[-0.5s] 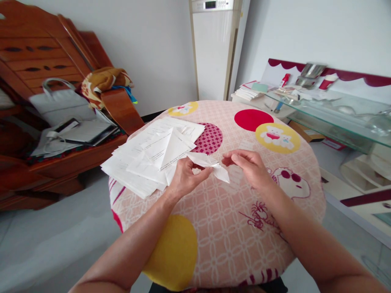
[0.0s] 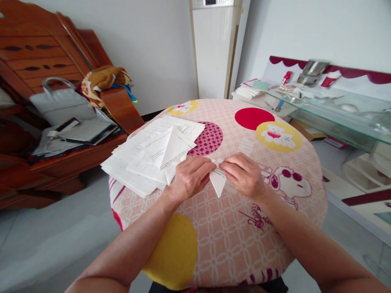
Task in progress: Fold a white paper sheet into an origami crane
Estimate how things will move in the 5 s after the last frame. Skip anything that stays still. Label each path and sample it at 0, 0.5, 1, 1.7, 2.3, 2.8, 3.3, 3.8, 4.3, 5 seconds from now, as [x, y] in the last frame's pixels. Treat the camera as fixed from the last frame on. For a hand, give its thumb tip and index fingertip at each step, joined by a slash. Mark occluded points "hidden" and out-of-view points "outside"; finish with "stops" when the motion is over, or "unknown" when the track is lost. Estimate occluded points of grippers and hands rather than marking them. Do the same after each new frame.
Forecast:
left hand: [212, 172]/[215, 168] [213, 187]/[211, 191] [211, 183]/[211, 186] [210, 180]/[207, 184] [211, 180]/[207, 184] [210, 180]/[207, 184] [217, 184]/[219, 184] stops
right hand: [224, 169]/[217, 172] [219, 187]/[222, 192] [221, 184]/[226, 191] [221, 181]/[224, 186] [221, 180]/[223, 184] [222, 183]/[221, 188] [220, 184]/[221, 188] [221, 187]/[222, 191] [222, 173]/[220, 175] [223, 175]/[223, 180]

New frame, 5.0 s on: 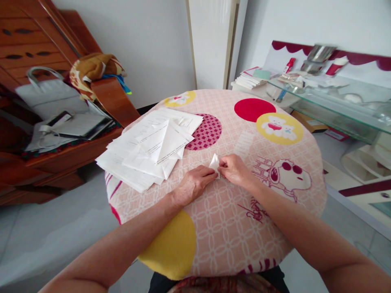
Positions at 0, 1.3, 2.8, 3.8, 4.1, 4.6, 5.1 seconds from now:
white paper origami crane: [214, 164] [215, 165] [210, 140] [207, 148] [215, 146] stops
left hand: [214, 179]/[218, 178] [213, 182]/[219, 182] [219, 153]/[214, 150] [216, 155]/[210, 163] [208, 147]/[213, 155] [210, 151]/[210, 156] [211, 156]/[209, 155]
right hand: [222, 169]/[222, 173] [220, 169]/[222, 171] [216, 152]/[217, 159] [212, 161]/[215, 171] [217, 155]/[217, 164] [217, 156]/[215, 162] [215, 158]/[213, 165]

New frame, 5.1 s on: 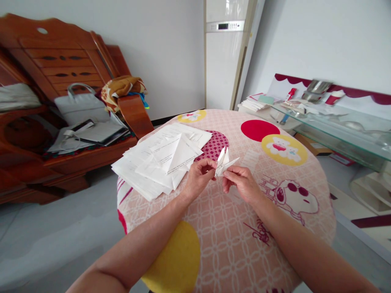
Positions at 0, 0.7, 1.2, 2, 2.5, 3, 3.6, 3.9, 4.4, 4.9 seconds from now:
white paper origami crane: [224, 163] [223, 165] [220, 166] [220, 164] [221, 165] [224, 166] [222, 164] [222, 164] [222, 166] [228, 175]
left hand: [220, 170]/[218, 170] [220, 172]/[220, 172] [221, 170]/[217, 179] [222, 170]/[220, 173] [224, 172]/[222, 174] [225, 173]/[221, 179] [224, 170]/[222, 176] [224, 169]/[221, 177] [225, 174]/[221, 178] [228, 181]/[222, 186]
right hand: [224, 173]/[222, 179] [223, 176]/[226, 185] [225, 180]/[232, 189] [225, 176]/[220, 179] [227, 176]/[225, 182] [225, 177]/[227, 182] [224, 175]/[228, 177] [224, 173]/[226, 178] [226, 174]/[226, 178] [233, 175]/[232, 176]

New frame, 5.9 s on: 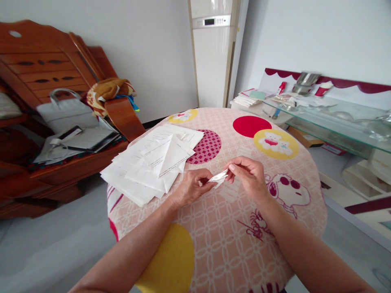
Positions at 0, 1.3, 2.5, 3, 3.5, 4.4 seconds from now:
white paper origami crane: [219, 177] [212, 171] stops
left hand: [216, 182]/[211, 186] [212, 169]/[209, 183] [214, 169]/[210, 181] [215, 171]/[209, 180] [216, 171]/[210, 178] [209, 169]/[208, 170]
right hand: [230, 165]/[226, 169] [213, 180]/[216, 185] [214, 177]/[218, 185] [214, 177]/[218, 184] [214, 174]/[216, 181] [213, 177]/[215, 180]

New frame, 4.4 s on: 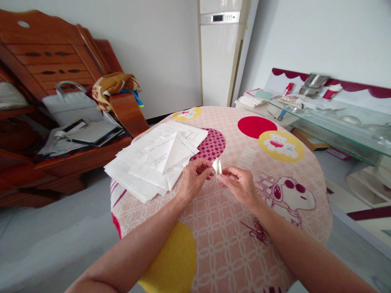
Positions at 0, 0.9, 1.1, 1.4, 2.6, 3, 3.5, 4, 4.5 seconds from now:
left hand: [214, 169]/[213, 169] [220, 171]/[217, 169] [217, 168]/[217, 168] [217, 167]/[218, 168] [215, 167]/[221, 163] [217, 168]/[215, 157] [218, 166]/[220, 165] stops
right hand: [218, 177]/[220, 180] [219, 175]/[219, 176] [220, 174]/[220, 174] [223, 172]/[221, 175] [228, 171]/[223, 175] [228, 172]/[220, 171] [225, 167]/[223, 167] [224, 168]/[221, 170] [223, 167]/[223, 170]

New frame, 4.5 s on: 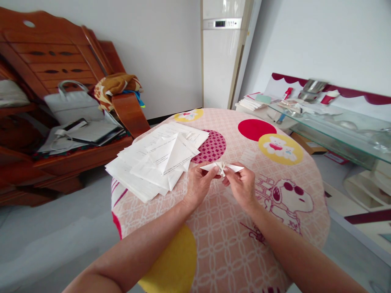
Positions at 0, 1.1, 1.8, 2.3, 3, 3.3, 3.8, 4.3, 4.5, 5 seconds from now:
right hand: [224, 168]/[224, 171] [229, 164]/[227, 168] [230, 164]/[226, 170] [229, 164]/[225, 169] [228, 165]/[227, 170] [227, 167]/[228, 172] [227, 172]/[231, 177] [228, 171]/[230, 176] [230, 168]/[228, 170] [230, 165]/[230, 164]

